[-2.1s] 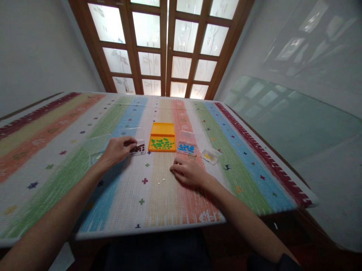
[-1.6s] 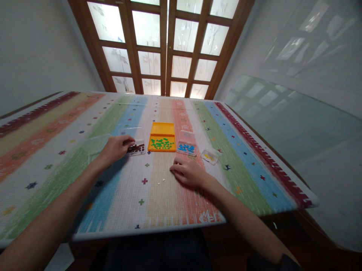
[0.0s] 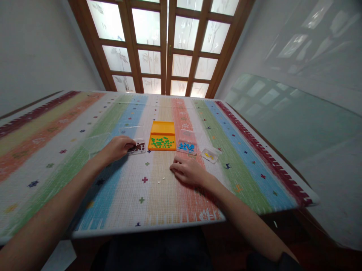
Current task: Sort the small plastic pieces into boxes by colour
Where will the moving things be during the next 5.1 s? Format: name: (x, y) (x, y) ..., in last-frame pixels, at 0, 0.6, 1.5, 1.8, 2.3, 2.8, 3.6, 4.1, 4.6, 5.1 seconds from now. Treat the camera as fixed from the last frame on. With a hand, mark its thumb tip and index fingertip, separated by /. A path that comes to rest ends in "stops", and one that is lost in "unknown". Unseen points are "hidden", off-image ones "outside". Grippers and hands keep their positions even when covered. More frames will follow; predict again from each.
left hand: (133, 146)/(137, 148) (134, 145)/(135, 149) (133, 145)/(135, 146) (143, 154)/(145, 154) (162, 181)/(164, 183) (159, 178)/(160, 182) (105, 155)/(107, 156) (101, 155)/(109, 154) (139, 153)/(145, 149) (149, 163)/(154, 156)

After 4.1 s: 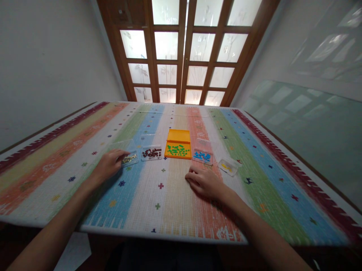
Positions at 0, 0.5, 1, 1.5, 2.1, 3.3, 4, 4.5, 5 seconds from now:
clear plastic box of white pieces: (127, 156) (127, 156) (127, 156) (127, 156) (122, 157) (180, 161) (180, 161) (180, 162) (178, 167)
left hand: (125, 158)/(131, 158) (158, 159)/(164, 156) (166, 170)/(171, 163) (124, 161)/(100, 134) (120, 165)/(113, 143) (175, 169)/(174, 151) (176, 166)/(178, 155) (175, 165)/(178, 156) (152, 158)/(143, 129)
right hand: (190, 180)/(188, 182) (190, 179)/(187, 182) (188, 176)/(187, 179) (188, 177)/(187, 182) (188, 176)/(187, 182) (185, 171)/(185, 152) (184, 169)/(183, 158) (184, 174)/(184, 152) (181, 180)/(183, 161)

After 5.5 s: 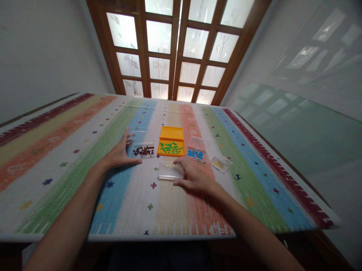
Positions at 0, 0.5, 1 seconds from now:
clear plastic box of brown pieces: (143, 151) (141, 151) (151, 142)
left hand: (141, 161)/(131, 127) (142, 158)/(137, 135) (147, 151)/(139, 131)
right hand: (174, 184)/(172, 166) (174, 187)/(171, 162) (173, 174)/(178, 144)

